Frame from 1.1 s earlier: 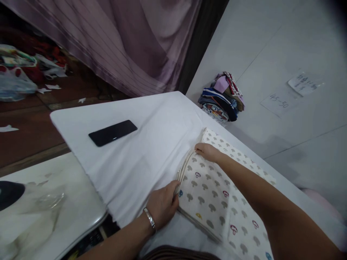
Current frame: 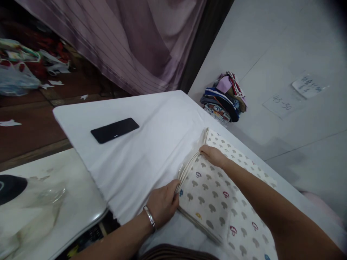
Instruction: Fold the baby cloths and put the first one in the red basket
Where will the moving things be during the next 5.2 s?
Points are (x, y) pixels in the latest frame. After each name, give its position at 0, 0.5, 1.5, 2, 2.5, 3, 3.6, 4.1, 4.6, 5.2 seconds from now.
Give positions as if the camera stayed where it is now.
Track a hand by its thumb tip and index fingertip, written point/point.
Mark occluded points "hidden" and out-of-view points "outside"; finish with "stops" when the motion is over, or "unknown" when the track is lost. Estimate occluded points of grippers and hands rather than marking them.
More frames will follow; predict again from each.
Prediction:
stack of cream mushroom-print baby cloths: (224, 196) (224, 197) (226, 197) (223, 195) (224, 195) (222, 195) (238, 199) (242, 202) (242, 199) (241, 199)
left hand: (177, 194)/(180, 185) (177, 192)/(179, 183) (177, 191)/(178, 181) (171, 191)/(176, 176) (175, 196)/(182, 182) (171, 190)/(173, 176) (171, 188)/(171, 174) (180, 168)/(179, 168) (189, 157)/(184, 164) (185, 161)/(184, 166)
right hand: (201, 152)/(198, 154) (194, 150)/(192, 151) (196, 148)/(193, 148) (193, 147)/(190, 148) (198, 151)/(194, 149) (194, 149)/(188, 145) (169, 202)/(172, 193) (186, 192)/(187, 193) (184, 194)/(187, 196) (182, 195)/(185, 196)

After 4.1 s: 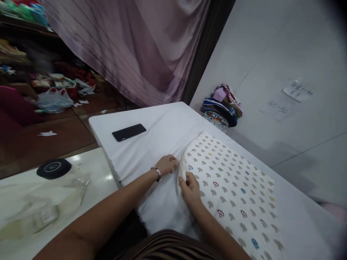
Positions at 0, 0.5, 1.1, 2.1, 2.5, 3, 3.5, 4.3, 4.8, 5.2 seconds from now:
left hand: (177, 161)/(177, 162) (186, 153)/(181, 159) (183, 157)/(181, 160) (178, 154)/(178, 155) (176, 157)/(176, 158) (179, 155)/(176, 158) (177, 155)/(177, 158) (175, 157)/(177, 153) (175, 158)/(177, 158) (178, 157)/(177, 158)
right hand: (181, 178)/(182, 180) (179, 179)/(182, 182) (177, 181)/(180, 182) (170, 182)/(171, 171) stops

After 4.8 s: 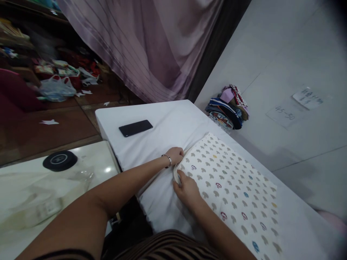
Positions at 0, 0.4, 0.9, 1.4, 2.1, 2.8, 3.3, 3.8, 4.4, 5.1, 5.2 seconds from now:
stack of cream mushroom-print baby cloths: (232, 189) (231, 189) (232, 190) (232, 189) (231, 189) (231, 189) (230, 191) (224, 185) (217, 183) stops
right hand: (176, 182)/(176, 173) (175, 182)/(176, 172) (176, 182)/(176, 173) (175, 181)/(176, 173) (175, 182)/(176, 173) (175, 182)/(175, 174) (172, 186)/(172, 178) (182, 177)/(179, 177) (200, 145)/(195, 143) (198, 146)/(196, 147) (198, 145)/(196, 147)

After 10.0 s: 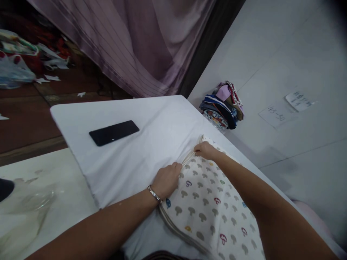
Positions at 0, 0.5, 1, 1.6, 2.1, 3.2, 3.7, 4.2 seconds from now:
stack of cream mushroom-print baby cloths: (218, 199) (218, 199) (218, 199) (218, 198) (217, 198) (215, 195) (214, 194) (208, 189)
left hand: (176, 174)/(179, 172) (177, 173)/(180, 172) (177, 174)/(180, 172) (177, 173)/(179, 169) stops
right hand: (196, 154)/(195, 154) (195, 153)/(191, 150) (195, 152)/(193, 151) (191, 149)/(188, 148) (191, 148)/(188, 150) (187, 151)/(186, 152) (192, 144)/(191, 139) (199, 134)/(200, 133)

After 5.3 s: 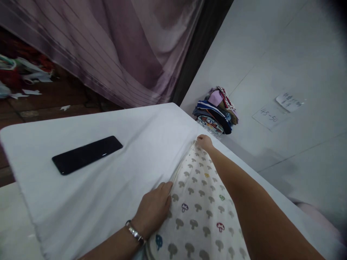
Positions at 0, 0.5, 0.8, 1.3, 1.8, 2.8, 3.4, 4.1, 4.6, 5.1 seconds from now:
right hand: (198, 140)/(196, 139) (194, 147)/(191, 146) (194, 149)/(192, 150) (194, 152)/(190, 152) (194, 150)/(189, 146) (196, 150)/(195, 151) (195, 150)/(191, 150) stops

